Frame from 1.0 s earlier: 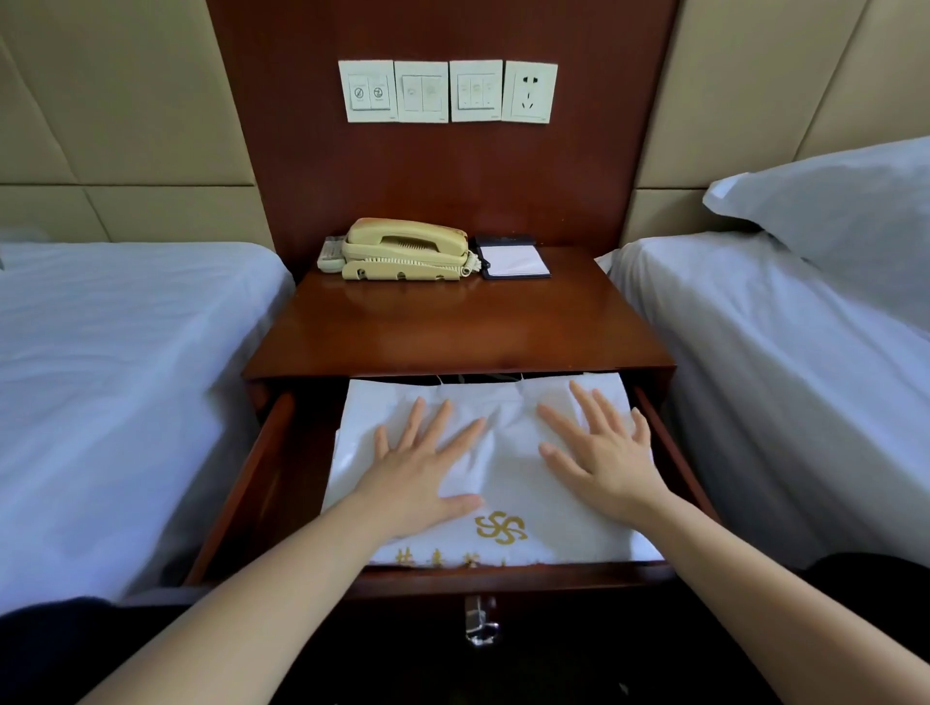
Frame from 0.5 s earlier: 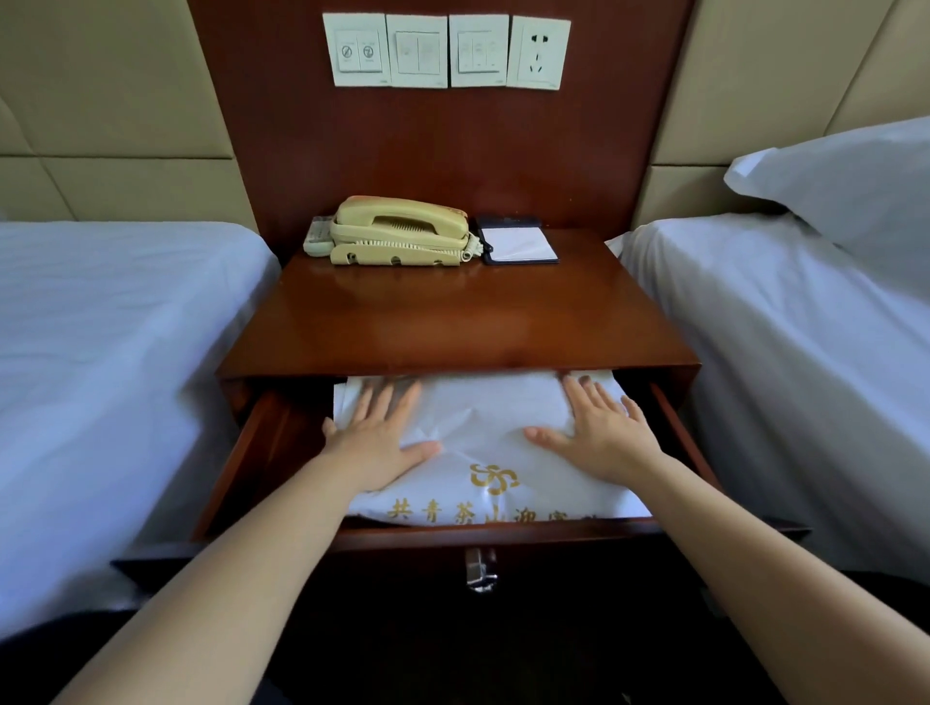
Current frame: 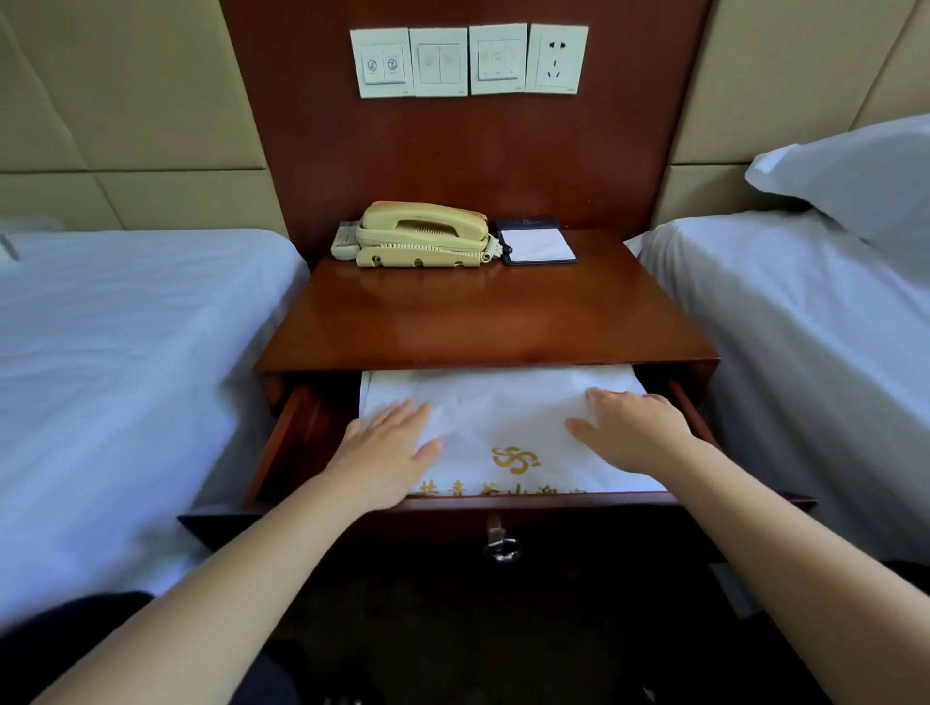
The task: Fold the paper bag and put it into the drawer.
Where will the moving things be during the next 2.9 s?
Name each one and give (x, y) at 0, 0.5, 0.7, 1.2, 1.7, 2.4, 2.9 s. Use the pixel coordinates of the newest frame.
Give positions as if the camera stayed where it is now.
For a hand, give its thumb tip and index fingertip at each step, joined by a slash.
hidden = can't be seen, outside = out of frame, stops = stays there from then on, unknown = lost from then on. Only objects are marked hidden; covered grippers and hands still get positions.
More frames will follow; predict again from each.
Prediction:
white paper bag with gold logo: (504, 432) (505, 391) (505, 391) (505, 391) (505, 391) (505, 391) hidden
wooden drawer with ring pull: (498, 520) (500, 539) (498, 508) (497, 458) (498, 443) (496, 414) (493, 394)
left hand: (439, 431)/(432, 393) (491, 544)/(454, 532) (484, 509)/(421, 499) (481, 461)/(482, 385) (490, 444)/(471, 380) (493, 414)/(463, 362) (492, 383)/(474, 353)
right hand: (571, 414)/(597, 408) (525, 522)/(527, 507) (543, 510)/(562, 469) (527, 462)/(538, 375) (526, 451)/(539, 371) (532, 401)/(566, 352) (529, 382)/(555, 337)

